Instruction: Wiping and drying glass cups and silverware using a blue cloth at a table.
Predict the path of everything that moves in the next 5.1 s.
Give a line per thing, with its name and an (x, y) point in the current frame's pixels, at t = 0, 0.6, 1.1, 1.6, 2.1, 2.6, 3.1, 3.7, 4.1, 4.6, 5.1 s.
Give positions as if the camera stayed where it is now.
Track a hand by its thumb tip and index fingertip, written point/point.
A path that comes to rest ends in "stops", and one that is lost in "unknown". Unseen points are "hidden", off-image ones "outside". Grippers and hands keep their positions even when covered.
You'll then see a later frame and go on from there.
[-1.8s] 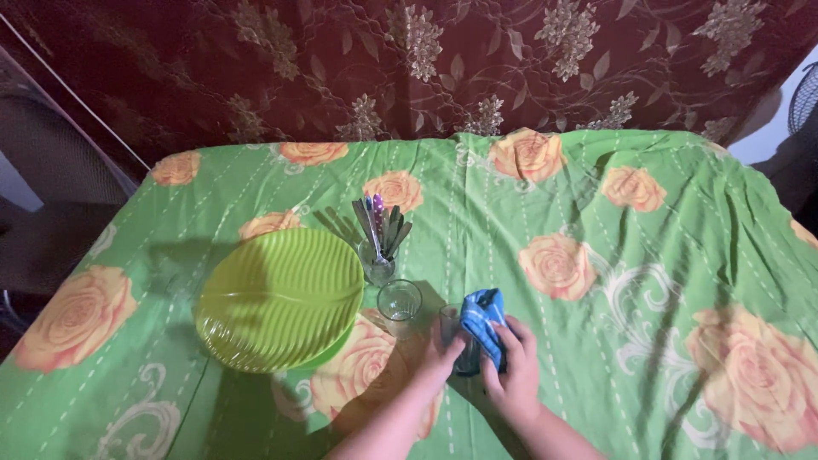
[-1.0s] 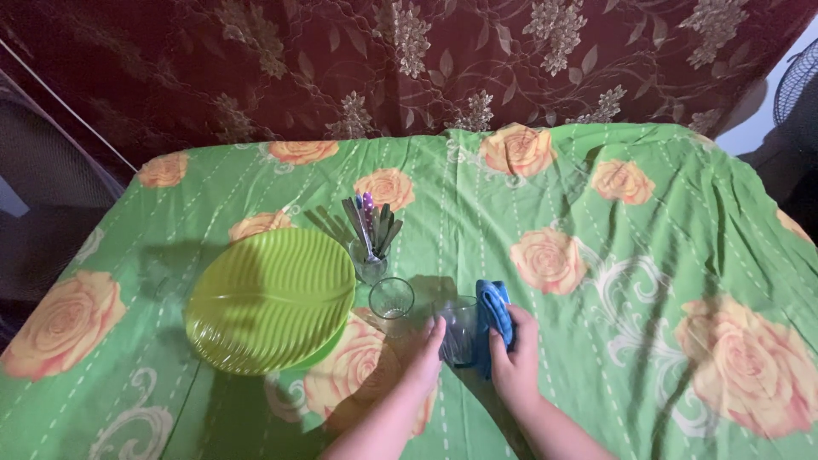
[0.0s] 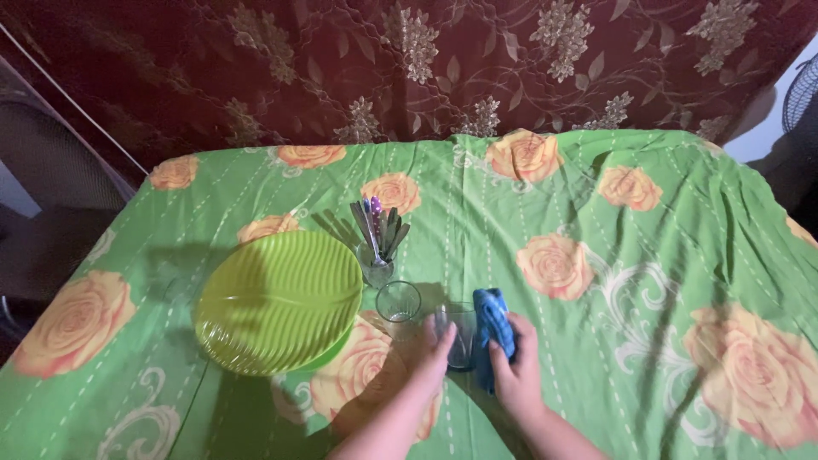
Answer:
blue tinted drinking glass: (459, 337) (458, 344) (459, 345) (461, 342) (462, 342) (464, 336) (456, 251) (448, 252) (445, 262) stops
blue checked cloth: (492, 331) (487, 341) (490, 336) (497, 338) (498, 332) (497, 334) (509, 326) (504, 325) (500, 327) stops
left hand: (450, 323)/(431, 313) (461, 337)/(450, 316) (449, 322)/(446, 315) (472, 345)/(453, 315) (458, 326)/(440, 310) (482, 347)/(460, 308) (473, 268)/(453, 260) (459, 251)/(447, 246) (359, 192)/(360, 172) (373, 203)/(371, 209) (371, 216)/(374, 206)
right hand: (494, 346)/(505, 318) (499, 335)/(503, 317) (493, 354)/(508, 322) (512, 333)/(510, 316) (501, 343)/(513, 317) (510, 329)/(507, 314) (525, 322)/(520, 313) (519, 320)/(515, 308) (514, 323)/(512, 309) stops

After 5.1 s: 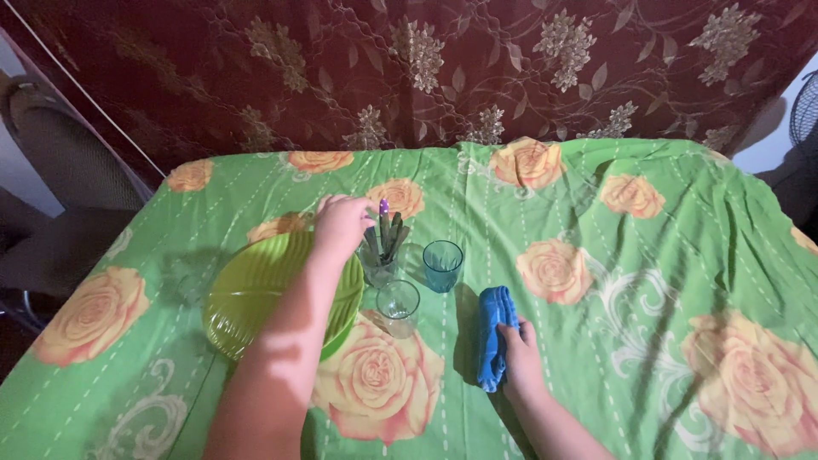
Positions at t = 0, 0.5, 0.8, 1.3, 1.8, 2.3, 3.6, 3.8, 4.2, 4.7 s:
blue checked cloth: (495, 335) (480, 335) (496, 327) (485, 336) (521, 317) (512, 324) (488, 314) (537, 309) (510, 336) (496, 341)
metal spoon: (377, 234) (448, 288) (492, 322) (487, 330) (480, 328) (485, 329) (465, 331) (480, 333) stops
left hand: (370, 220)/(374, 210) (400, 267)/(397, 264) (458, 342)/(457, 333) (457, 340)/(466, 338) (452, 337)/(458, 343) (463, 344)/(459, 340) (457, 345)/(461, 349) (464, 348)/(469, 353) (459, 344)/(464, 357) (458, 343)/(464, 354)
right hand: (506, 328)/(504, 316) (499, 324)/(488, 314) (534, 312)/(501, 308) (504, 322)/(496, 313) (525, 317)/(523, 298) (517, 319)/(519, 301) (485, 341)/(491, 310) (529, 314)/(546, 298) (524, 318)/(503, 313) (511, 323)/(494, 326)

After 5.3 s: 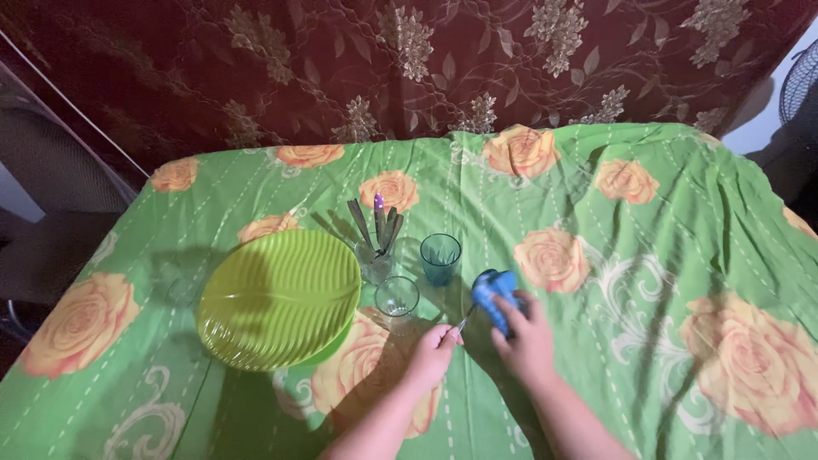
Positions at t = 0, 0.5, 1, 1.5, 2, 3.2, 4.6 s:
blue checked cloth: (496, 298) (495, 299) (519, 298) (496, 331) (503, 326) (492, 299) (519, 321)
metal spoon: (464, 321) (469, 323) (473, 323) (484, 326) (480, 321) (465, 323) (479, 325)
right hand: (500, 329)/(503, 295) (498, 326)/(500, 294) (510, 311)/(521, 287) (512, 317)/(491, 323) (517, 308)/(500, 307) (494, 332)/(491, 301) (528, 305)/(508, 307)

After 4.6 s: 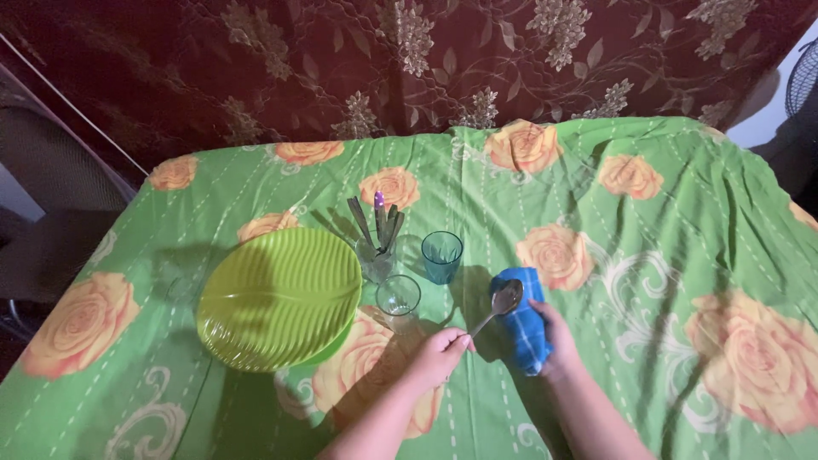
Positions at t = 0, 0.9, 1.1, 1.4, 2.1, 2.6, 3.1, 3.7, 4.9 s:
blue checked cloth: (523, 319) (527, 317) (498, 332) (518, 322) (520, 319) (538, 310) (537, 310) (507, 328) (493, 337)
right hand: (532, 303)/(512, 305) (538, 304)/(522, 300) (516, 313)/(499, 308) (529, 306)/(512, 303) (532, 305)/(513, 303) (553, 301)/(545, 284) (549, 300)/(542, 279) (521, 312)/(507, 296) (508, 320)/(490, 315)

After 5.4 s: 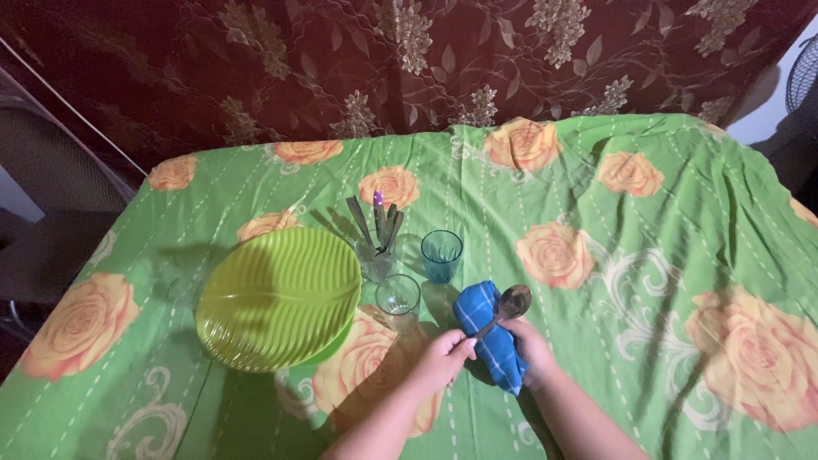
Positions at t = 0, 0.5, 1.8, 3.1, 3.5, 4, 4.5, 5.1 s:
blue checked cloth: (489, 336) (525, 317) (528, 315) (501, 337) (521, 322) (547, 309) (551, 308) (496, 336)
right hand: (507, 323)/(492, 315) (535, 304)/(525, 288) (539, 308)/(531, 294) (521, 315)/(511, 309) (534, 309)/(520, 294) (562, 297)/(547, 276) (569, 296)/(554, 277) (515, 314)/(501, 313)

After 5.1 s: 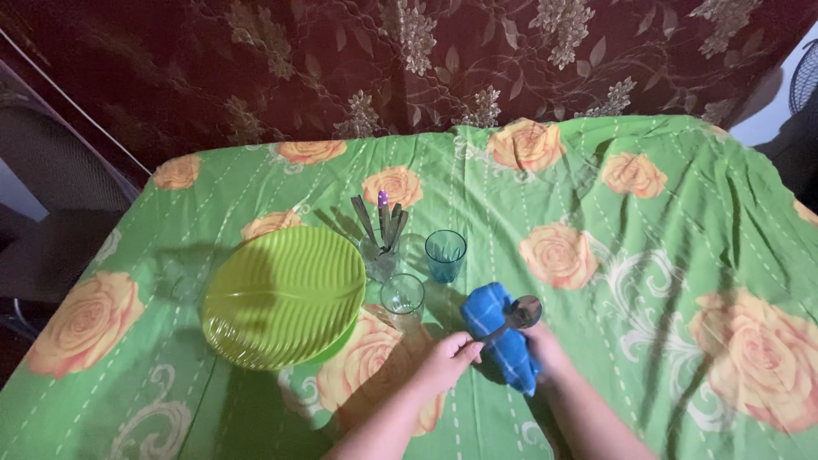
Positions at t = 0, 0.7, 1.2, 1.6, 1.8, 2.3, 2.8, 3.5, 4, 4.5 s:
blue checked cloth: (500, 337) (553, 311) (548, 304) (525, 284) (517, 287) (492, 304) (508, 296) (488, 313) (489, 314) (542, 293)
metal spoon: (495, 333) (495, 332) (491, 328) (486, 327) (486, 328) (477, 329) (479, 319) (473, 318) (474, 321) (480, 317)
left hand: (479, 346)/(478, 354) (476, 345)/(475, 357) (474, 344)/(475, 355) (473, 344)/(476, 352) (475, 343)/(476, 352) (473, 334)/(475, 344) stops
right hand: (519, 316)/(505, 314) (567, 299)/(551, 278) (557, 305)/(558, 283) (529, 323)/(527, 285) (523, 326)/(517, 289) (501, 339)/(491, 303) (516, 325)/(521, 276) (506, 336)/(494, 291) (507, 337)/(495, 289) (538, 304)/(553, 270)

